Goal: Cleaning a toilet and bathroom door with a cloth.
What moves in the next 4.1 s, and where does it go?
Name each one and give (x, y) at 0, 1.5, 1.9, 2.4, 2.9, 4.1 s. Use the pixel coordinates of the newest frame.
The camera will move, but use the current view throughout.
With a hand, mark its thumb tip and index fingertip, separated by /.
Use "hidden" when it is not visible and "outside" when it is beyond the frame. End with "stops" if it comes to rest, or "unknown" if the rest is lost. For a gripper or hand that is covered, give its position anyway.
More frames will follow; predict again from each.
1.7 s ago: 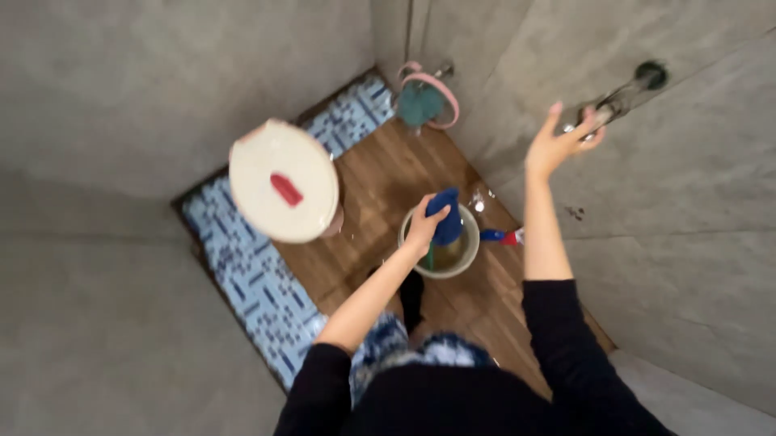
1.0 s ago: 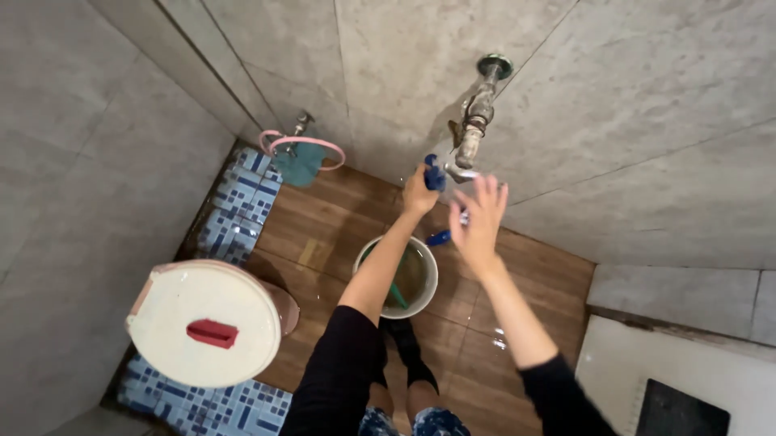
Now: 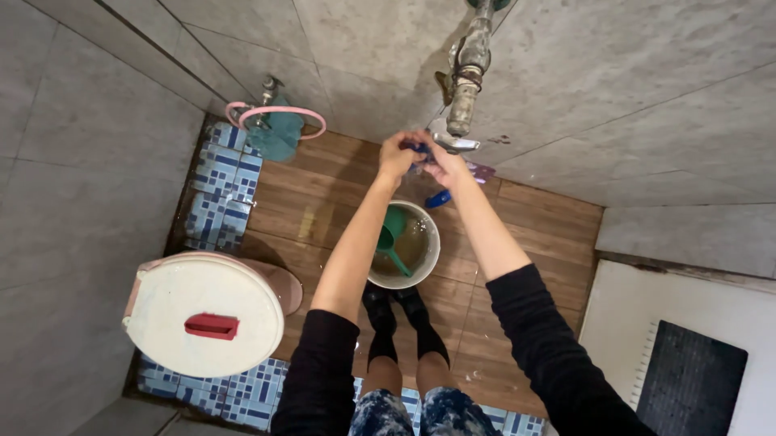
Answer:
blue cloth: (418, 151) (414, 161) (359, 171) (318, 108) (321, 89) (479, 10)
left hand: (424, 154)/(421, 140) (406, 155)/(398, 135) (344, 138)/(331, 126) (288, 40)/(309, 52) (299, 30)/(304, 58) (432, 48)/outside
right hand: (425, 134)/(418, 134) (452, 184)/(445, 179) (389, 156)/(364, 144) (304, 157)/(302, 121) (328, 107)/(324, 93) (440, 127)/(471, 81)

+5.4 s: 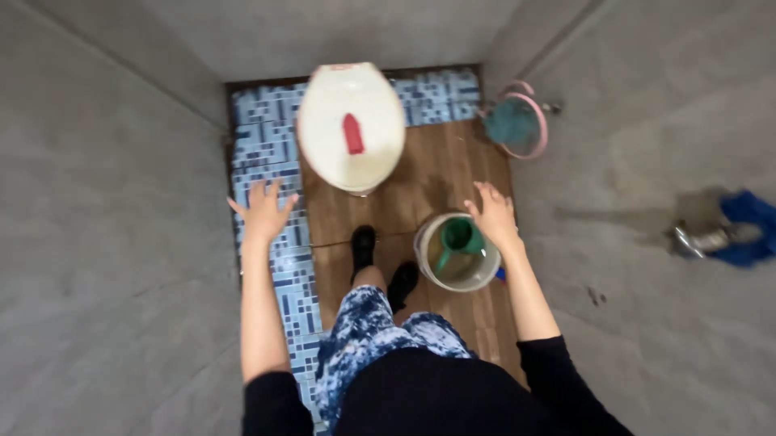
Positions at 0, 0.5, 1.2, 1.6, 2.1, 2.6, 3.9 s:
red scrub brush: (353, 133) (353, 133) (343, 135) (344, 122) (364, 103) (362, 96) (334, 137)
left hand: (297, 198)/(280, 180) (250, 221)/(237, 208) (282, 179)/(275, 171) (289, 184)/(282, 178) (281, 180)/(276, 173) (283, 179)/(279, 174) (275, 182)/(270, 176)
right hand: (466, 203)/(478, 182) (360, 176)/(371, 158) (334, 151)/(347, 125) (338, 131)/(348, 110) (350, 115)/(362, 100) (343, 110)/(360, 94) (336, 130)/(345, 114)

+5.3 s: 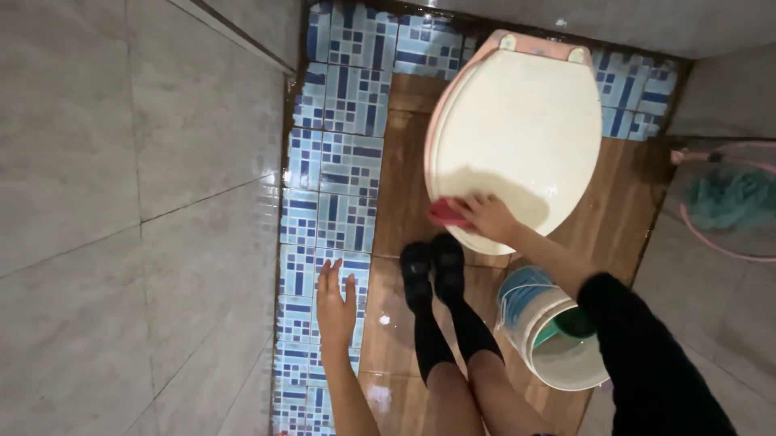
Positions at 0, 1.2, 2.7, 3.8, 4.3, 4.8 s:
red scrub brush: (451, 213) (596, 211) (614, 78) (500, 68) (520, 51) (461, 100)
left hand: (351, 277)/(339, 261) (441, 267)/(432, 243) (496, 187)/(498, 128) (483, 185)/(471, 129) (458, 174)/(447, 145) (452, 193)/(444, 165)
right hand: (471, 209)/(459, 187) (580, 217)/(596, 226) (590, 100)/(620, 73) (506, 83)/(522, 71) (499, 74)/(524, 63) (472, 103)/(490, 72)

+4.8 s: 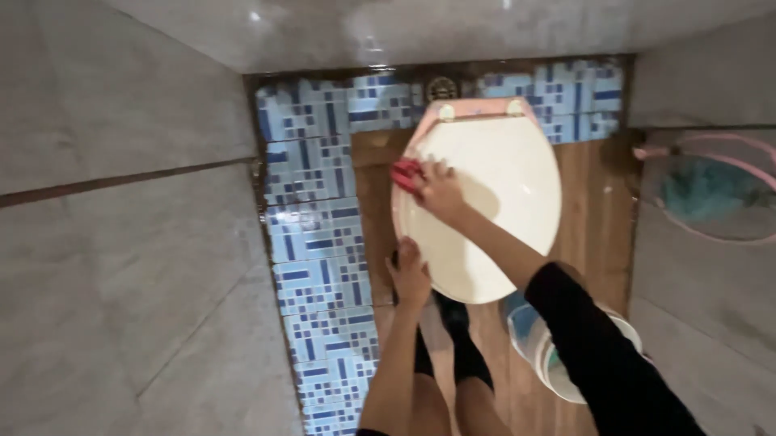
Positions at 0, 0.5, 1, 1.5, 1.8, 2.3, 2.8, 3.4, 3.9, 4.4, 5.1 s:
red scrub brush: (410, 177) (414, 184) (493, 185) (533, 148) (442, 124) (476, 100) (448, 101) (409, 114) (420, 107) (412, 117) (478, 95)
left hand: (424, 262)/(410, 237) (419, 266)/(411, 239) (405, 252)/(397, 228) (416, 240)/(408, 216) (422, 234)/(408, 211) (407, 230)/(392, 207) (405, 224)/(391, 204) (394, 231)/(386, 221) (391, 236)/(386, 225) (406, 218)/(397, 201) (411, 208)/(405, 188)
right hand: (420, 176)/(430, 146) (427, 196)/(432, 177) (489, 198)/(502, 190) (510, 163)/(531, 151) (453, 139)/(460, 112) (476, 111)/(478, 91) (447, 107)/(448, 93) (416, 116)/(418, 101) (425, 107)/(423, 100) (423, 126)/(425, 113) (473, 100)/(479, 88)

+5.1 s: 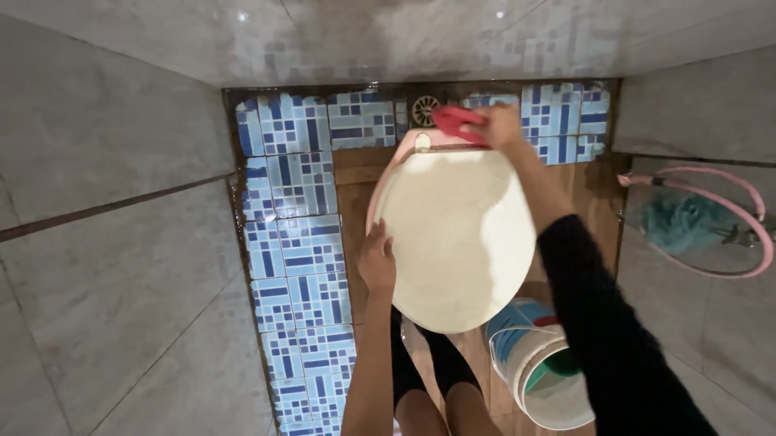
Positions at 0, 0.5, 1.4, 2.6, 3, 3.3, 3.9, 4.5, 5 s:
red scrub brush: (461, 124) (433, 134) (515, 135) (479, 118) (509, 126) (531, 156) (440, 129) (404, 139) (396, 146)
left hand: (388, 238)/(383, 218) (392, 242)/(385, 217) (391, 237)/(384, 214) (390, 234)/(381, 213) (393, 236)/(384, 212) (392, 237)/(383, 214) (393, 238)/(382, 214) (390, 255)/(378, 232) (392, 254)/(378, 232)
right hand: (456, 129)/(463, 117) (448, 136)/(450, 122) (508, 142)/(515, 133) (479, 123)/(494, 114) (507, 123)/(512, 119) (526, 149)/(532, 139) (431, 134)/(436, 125) (407, 149)/(408, 142) (401, 156)/(394, 144)

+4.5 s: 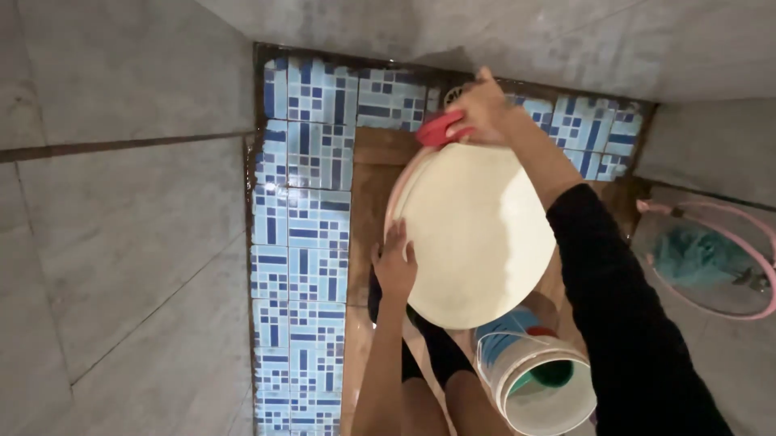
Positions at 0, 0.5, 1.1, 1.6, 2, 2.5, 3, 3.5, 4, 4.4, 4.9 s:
red scrub brush: (444, 128) (435, 134) (409, 150) (501, 129) (462, 115) (440, 131) (485, 125) (511, 126) (562, 152) (523, 296) (482, 229)
left hand: (408, 244)/(401, 219) (408, 244)/(398, 219) (408, 246)/(394, 219) (406, 250)/(393, 221) (398, 227)/(396, 210) (416, 209)/(411, 186) (418, 202)/(415, 180) (420, 197)/(415, 177) (417, 209)/(413, 184) (424, 276)/(407, 247) (334, 337)/(315, 305)
right hand: (445, 139)/(447, 132) (439, 145)/(433, 132) (417, 154)/(416, 147) (495, 139)/(503, 123) (471, 133)/(478, 112) (446, 137)/(449, 115) (483, 135)/(488, 123) (506, 140)/(512, 129) (551, 159)/(561, 150) (516, 303)/(499, 288) (466, 248)/(487, 231)

